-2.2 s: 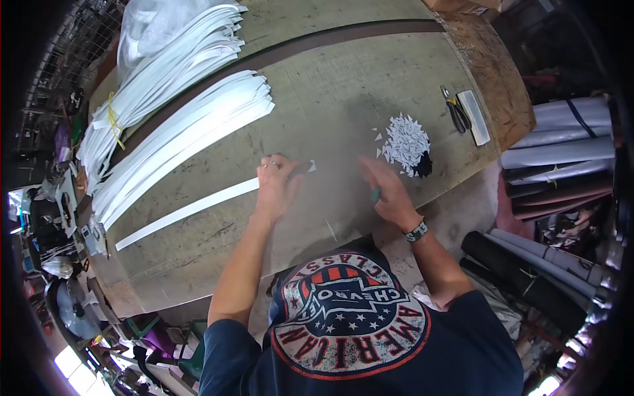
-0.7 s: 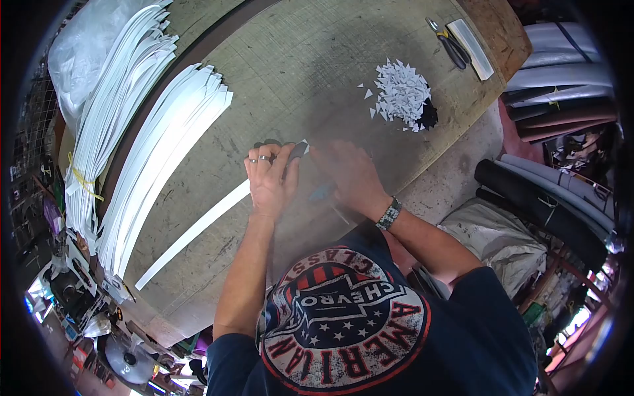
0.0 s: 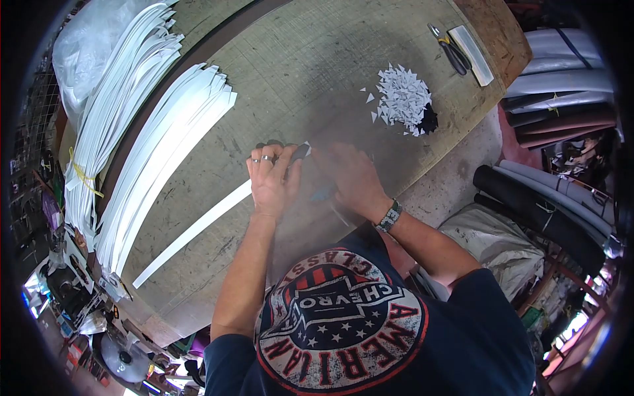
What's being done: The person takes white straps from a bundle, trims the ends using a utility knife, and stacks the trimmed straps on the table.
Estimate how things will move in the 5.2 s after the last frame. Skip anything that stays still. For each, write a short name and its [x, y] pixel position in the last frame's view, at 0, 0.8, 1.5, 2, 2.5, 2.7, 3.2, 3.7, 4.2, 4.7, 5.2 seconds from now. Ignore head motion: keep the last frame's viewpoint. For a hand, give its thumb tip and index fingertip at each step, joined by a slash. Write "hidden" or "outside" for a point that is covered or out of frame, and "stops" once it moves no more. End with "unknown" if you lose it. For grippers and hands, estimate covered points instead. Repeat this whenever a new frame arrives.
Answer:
white strap: [211, 216] [209, 216] [212, 216] [211, 217] [211, 216] [211, 214] [212, 213] [208, 220] [175, 253] hidden hidden
teal utility knife: [321, 194] [321, 194] [402, 162] [355, 160] [349, 154] [347, 158] [350, 157] [399, 151] [345, 222] [313, 202] [306, 196]
left hand: [296, 162]/[294, 148] [300, 172]/[299, 151] [313, 171]/[304, 151] [317, 173]/[305, 151] [319, 173]/[304, 149] [320, 174]/[304, 150] [321, 173]/[305, 148] [315, 172]/[305, 148] [289, 162]/[303, 150] [292, 157]/[303, 150] [293, 157]/[304, 147]
right hand: [336, 174]/[317, 150] [329, 171]/[309, 147] [376, 157]/[373, 147] [337, 161]/[331, 149] [336, 158]/[330, 149] [331, 160]/[329, 149] [335, 158]/[331, 149] [373, 142]/[370, 144] [338, 191]/[330, 185] [313, 183]/[311, 174] [306, 182]/[307, 174]

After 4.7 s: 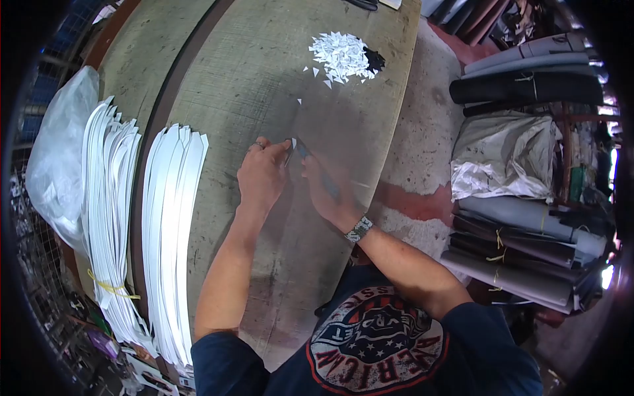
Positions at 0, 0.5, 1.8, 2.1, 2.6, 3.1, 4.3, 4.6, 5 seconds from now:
white strap: hidden hidden hidden hidden hidden [277, 158] [228, 271] [228, 271] [225, 289]
teal utility knife: [319, 171] [312, 173] [309, 163] [310, 169] [308, 180] [313, 178] [401, 80] [331, 158] [320, 154]
small dark cutting template: [289, 150] [289, 151] [290, 149] [290, 147] [290, 147] [276, 170] [256, 164] [290, 217] [296, 225]
left hand: [282, 155]/[287, 145] [282, 155]/[286, 141] [281, 154]/[286, 147] [280, 157]/[287, 146] [280, 152]/[286, 145] [271, 189]/[279, 168] [265, 160]/[243, 161] [299, 215]/[281, 215] [305, 224]/[285, 229]
right hand: [310, 160]/[305, 157] [305, 164]/[302, 159] [299, 153]/[297, 152] [299, 158]/[300, 157] [301, 168]/[302, 168] [303, 168]/[303, 170] [401, 86]/[398, 73] [340, 159]/[325, 147] [268, 161]/[252, 154]

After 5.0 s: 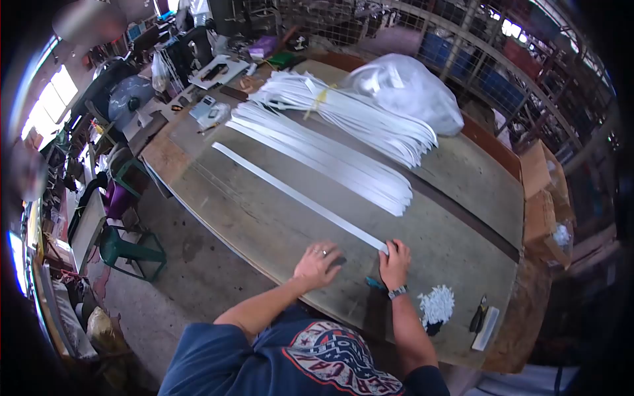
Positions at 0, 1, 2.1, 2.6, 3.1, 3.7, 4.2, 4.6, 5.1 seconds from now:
white strap: [292, 193] [304, 173] [304, 181] [304, 181] [304, 181] hidden hidden hidden hidden
white strap: hidden hidden hidden hidden hidden [320, 169] [279, 208] [281, 199] [280, 199]
left hand: [339, 267]/[339, 253] [224, 111]/[231, 115] [254, 99]/[254, 98] unknown
right hand: [382, 252]/[388, 243] [399, 211]/[405, 208] [254, 119]/[237, 111] unknown

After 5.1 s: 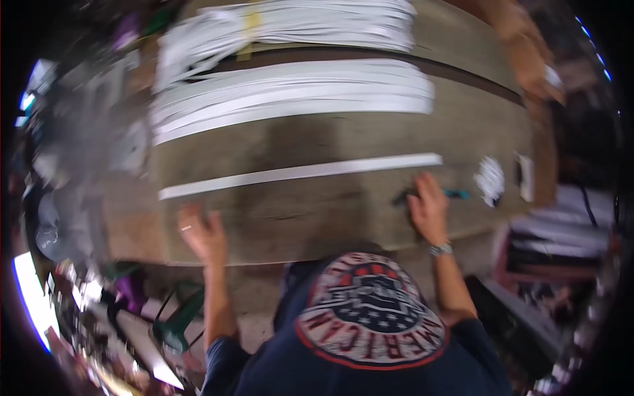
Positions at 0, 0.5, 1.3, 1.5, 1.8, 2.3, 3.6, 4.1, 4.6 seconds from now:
white strap: [297, 172] [313, 163] [296, 161] [296, 161] [296, 161] [300, 171] stops
small dark cutting template: [402, 198] [404, 199] [407, 200] [411, 197] [429, 181] [434, 174] stops
left hand: [209, 213]/[193, 205] [191, 175]/[172, 167] [407, 208]/[400, 190] [410, 205]/[406, 194] [428, 188]/[426, 177] [432, 178]/[434, 167] stops
right hand: [412, 197]/[418, 179] [405, 182]/[418, 162] [457, 204]/[461, 190] [456, 202]/[459, 192] [459, 200]/[461, 193] [476, 201]/[477, 195] [446, 198]/[444, 176] stops

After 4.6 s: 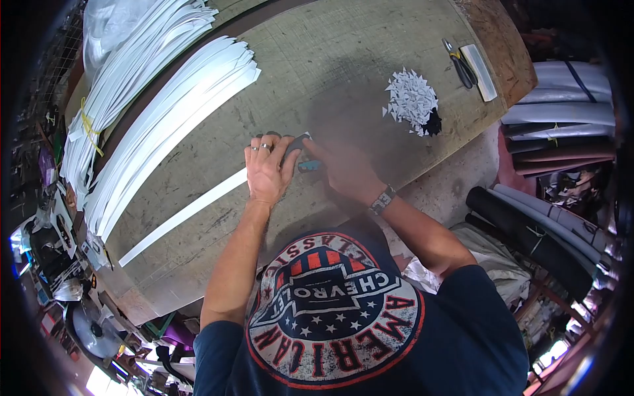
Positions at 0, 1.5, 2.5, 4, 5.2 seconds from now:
white strap: [206, 199] [205, 197] [210, 197] [211, 201] [129, 261]
teal utility knife: [311, 165] hidden [351, 139] [342, 143] [351, 192]
left hand: [296, 152]/[290, 140] [309, 160]/[302, 142] [318, 161]/[305, 140] [320, 162]/[305, 138] [294, 143]/[305, 136]
right hand: [327, 163]/[308, 140] [340, 128]/[338, 129] [333, 140]/[327, 133] [325, 145]/[322, 137] [348, 172]/[338, 174]

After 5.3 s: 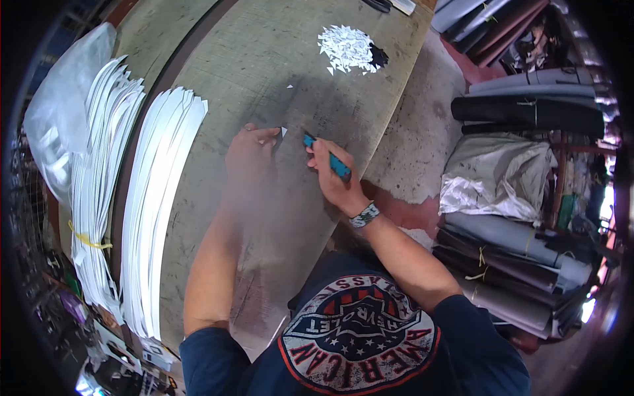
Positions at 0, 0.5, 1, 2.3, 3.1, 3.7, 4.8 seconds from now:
white strap: [284, 131] hidden hidden [276, 141] [224, 239] [224, 239] [217, 290]
teal utility knife: [329, 158] [302, 158] [299, 154] [303, 164] [468, 109] [486, 78] [294, 102]
small dark cutting template: [278, 139] [278, 140] [279, 140] hidden hidden [240, 169] [240, 169]
left hand: [270, 139]/[274, 127] [272, 140]/[276, 131] [273, 140]/[275, 133] [261, 161]/[262, 143] [341, 109]/[306, 90] [288, 69]/[259, 52] [268, 209]/[250, 214]
right hand: [316, 144]/[310, 147] [292, 148]/[291, 143] [289, 142]/[288, 140] [294, 152]/[293, 152] [465, 96]/[449, 101] [475, 69]/[470, 81] [293, 177]/[277, 165]

